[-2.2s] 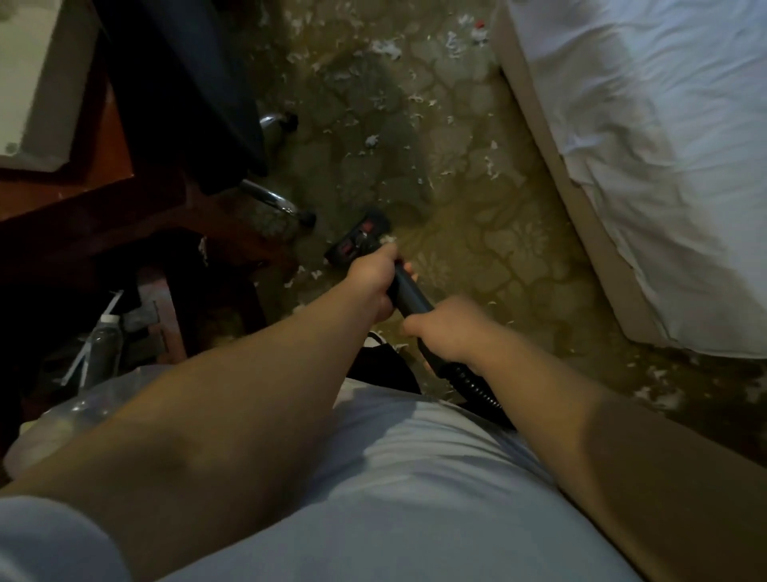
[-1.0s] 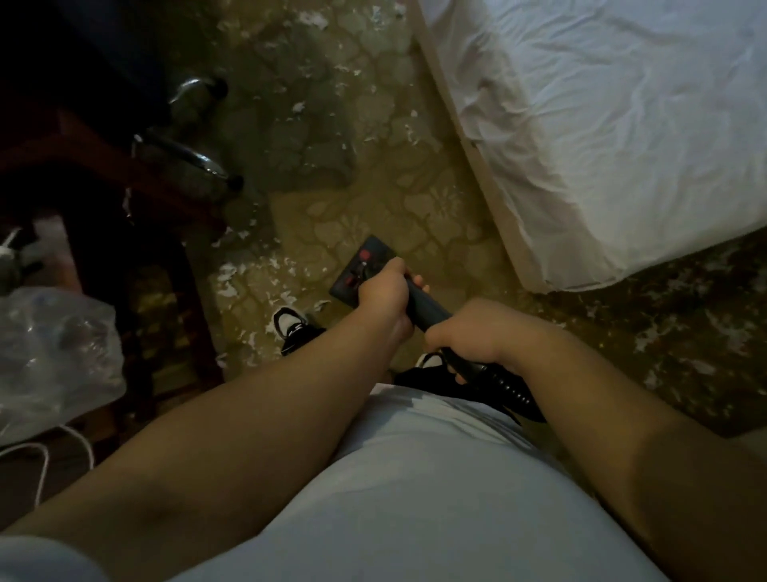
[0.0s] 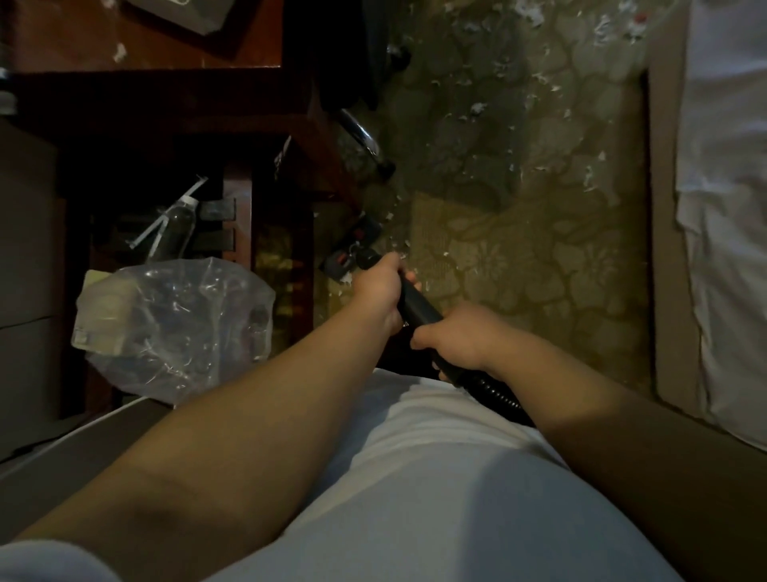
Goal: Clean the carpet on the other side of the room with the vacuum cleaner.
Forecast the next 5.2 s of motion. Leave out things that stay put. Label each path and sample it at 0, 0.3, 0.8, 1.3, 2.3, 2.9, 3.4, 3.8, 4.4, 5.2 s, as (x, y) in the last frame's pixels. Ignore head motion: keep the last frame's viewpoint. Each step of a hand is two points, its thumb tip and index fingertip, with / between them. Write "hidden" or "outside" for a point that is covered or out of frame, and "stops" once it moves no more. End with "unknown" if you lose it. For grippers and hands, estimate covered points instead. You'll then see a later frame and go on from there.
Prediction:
black vacuum cleaner wand with floor head and hose: (413, 305) (454, 353) (577, 492) (561, 540) outside outside outside outside outside outside
left hand: (406, 269)/(407, 272) (441, 310)/(444, 316) (549, 442)/(557, 455) (536, 483)/(539, 490) (396, 554)/(396, 566) outside outside outside outside outside
right hand: (412, 345)/(428, 347) (463, 403)/(479, 401) (617, 565)/(630, 560) outside outside outside outside outside outside outside

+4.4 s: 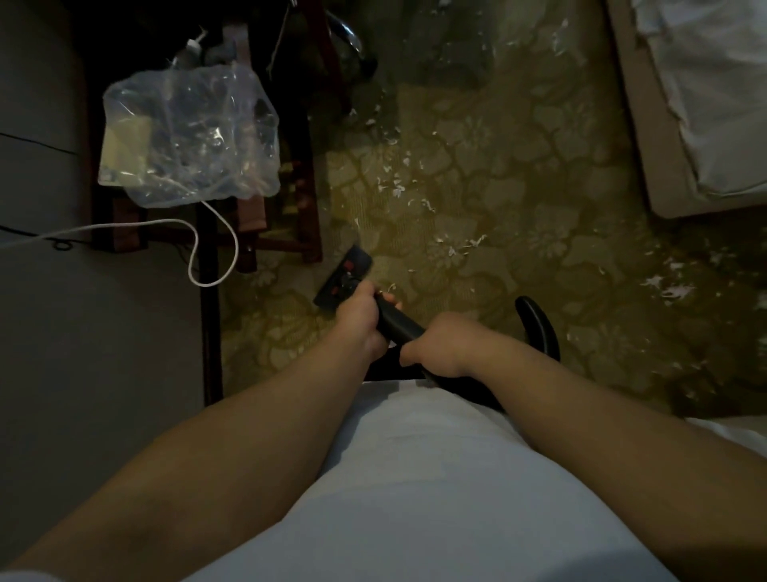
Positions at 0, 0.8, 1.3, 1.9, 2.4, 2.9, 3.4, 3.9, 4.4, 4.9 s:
black vacuum cleaner wand with floor head and hose: (394, 322) (726, 448) (634, 500) (404, 576) (539, 548) outside outside (594, 234) (456, 177) (534, 193)
left hand: (387, 287)/(390, 292) (695, 400)/(692, 403) (608, 448)/(612, 453) (392, 524)/(393, 526) (524, 497)/(529, 509) outside outside (592, 216)/(593, 220) (455, 155)/(457, 155) (530, 174)/(530, 178)
right hand: (401, 360)/(422, 357) outside outside/(702, 562) outside outside outside outside (602, 264)/(620, 280) (453, 200)/(470, 214) (538, 217)/(554, 227)

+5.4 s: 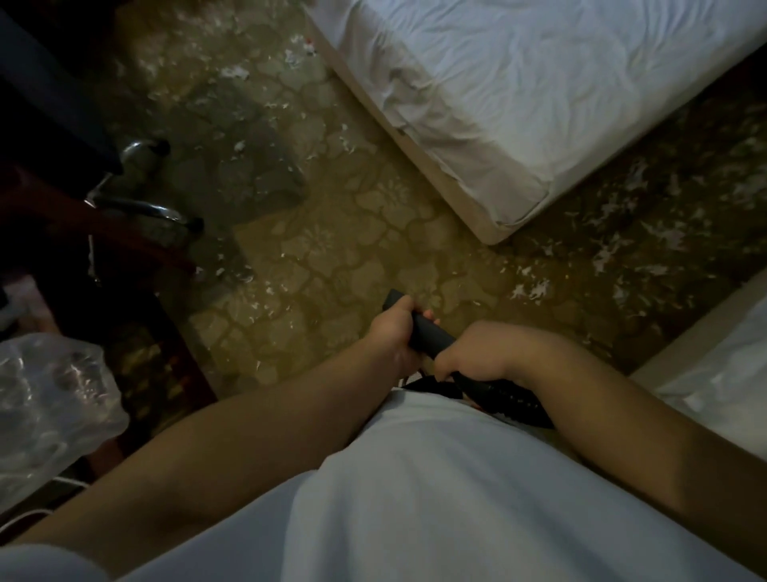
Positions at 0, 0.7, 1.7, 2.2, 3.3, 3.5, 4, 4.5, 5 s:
black vacuum cleaner wand with floor head and hose: (425, 334) (211, 276) (159, 272) (344, 315) (242, 231) (181, 207) (153, 201) (315, 267) (447, 368)
left hand: (426, 311)/(426, 315) (220, 257)/(217, 260) (169, 251)/(165, 253) (341, 291)/(342, 297) (248, 211)/(246, 214) (190, 187)/(191, 192) (155, 182)/(164, 191) (319, 245)/(319, 256) (451, 340)/(454, 342)
right hand: (436, 376)/(454, 376) (203, 302)/(222, 308) (141, 296)/(164, 295) (347, 347)/(367, 346) (229, 254)/(258, 260) (167, 227)/(194, 235) (145, 219)/(165, 213) (309, 294)/(332, 295) (447, 417)/(468, 409)

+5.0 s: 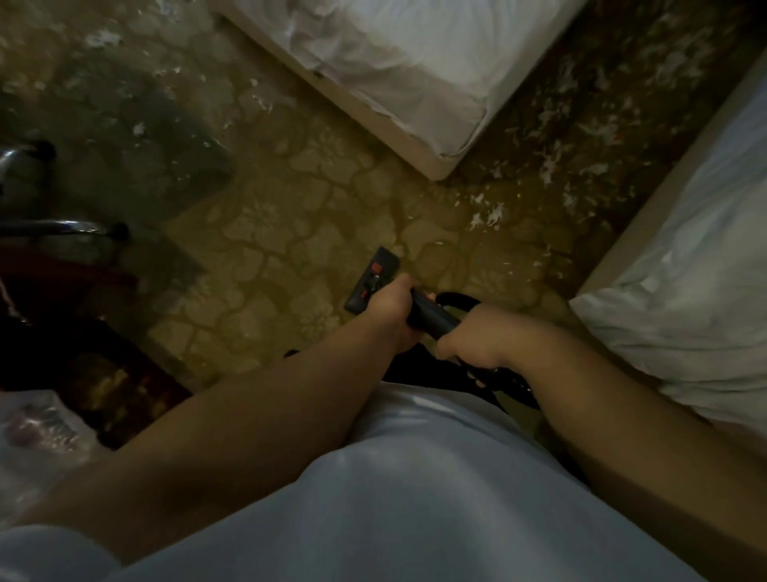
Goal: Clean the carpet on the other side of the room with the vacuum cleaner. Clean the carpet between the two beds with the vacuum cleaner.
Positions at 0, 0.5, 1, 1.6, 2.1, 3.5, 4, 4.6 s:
black vacuum cleaner wand with floor head and hose: (425, 314) (300, 411) (178, 516) (115, 360) (134, 262) outside (90, 297) (292, 276)
left hand: (423, 285)/(427, 286) (294, 374)/(303, 378) (168, 481)/(176, 479) (103, 354)/(113, 353) (132, 256)/(133, 257) outside (86, 281)/(96, 283) (304, 255)/(306, 264)
right hand: (436, 361)/(455, 348) (325, 467)/(347, 446) (210, 544)/(216, 528) (141, 362)/(138, 339) (147, 268)/(161, 252) outside (102, 316)/(120, 299) (274, 303)/(300, 310)

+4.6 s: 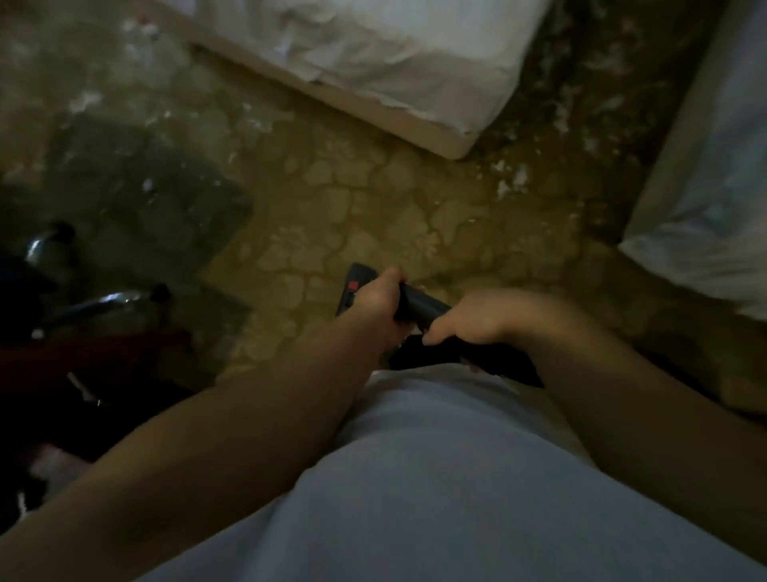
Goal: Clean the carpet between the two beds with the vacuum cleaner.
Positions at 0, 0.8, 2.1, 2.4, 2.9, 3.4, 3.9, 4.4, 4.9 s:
black vacuum cleaner wand with floor head and hose: (416, 306) (555, 417) (687, 201) (662, 114) (690, 111) outside outside outside outside
left hand: (410, 280)/(414, 288) (561, 390)/(559, 399) (697, 189)/(679, 196) (677, 103)/(653, 114) (690, 110)/(686, 112) outside outside outside outside
right hand: (423, 341)/(447, 341) (548, 450)/(555, 465) (687, 202)/(683, 227) (669, 107)/(658, 137) (700, 111)/(692, 141) outside outside outside outside

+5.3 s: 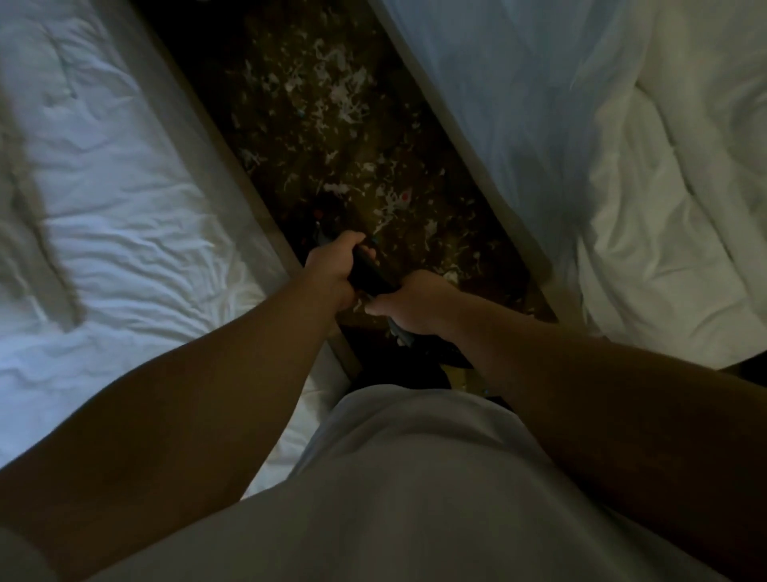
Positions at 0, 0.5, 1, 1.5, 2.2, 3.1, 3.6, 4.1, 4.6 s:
black vacuum cleaner wand with floor head and hose: (368, 274) (493, 300) (678, 429) (694, 434) (436, 198) (290, 74) (406, 129) (559, 297) (644, 421)
left hand: (366, 240)/(366, 249) (493, 263)/(492, 268) (669, 383)/(668, 390) (691, 391)/(690, 398) (440, 168)/(435, 180) (293, 45)/(295, 58) (417, 102)/(415, 114) (576, 269)/(570, 277) (665, 395)/(649, 398)
right hand: (369, 306)/(387, 319) (489, 336)/(505, 345) (698, 484)/(703, 498) (714, 486)/(718, 495) (430, 222)/(449, 241) (272, 88)/(293, 106) (387, 146)/(405, 164) (545, 320)/(555, 342) (638, 456)/(640, 474)

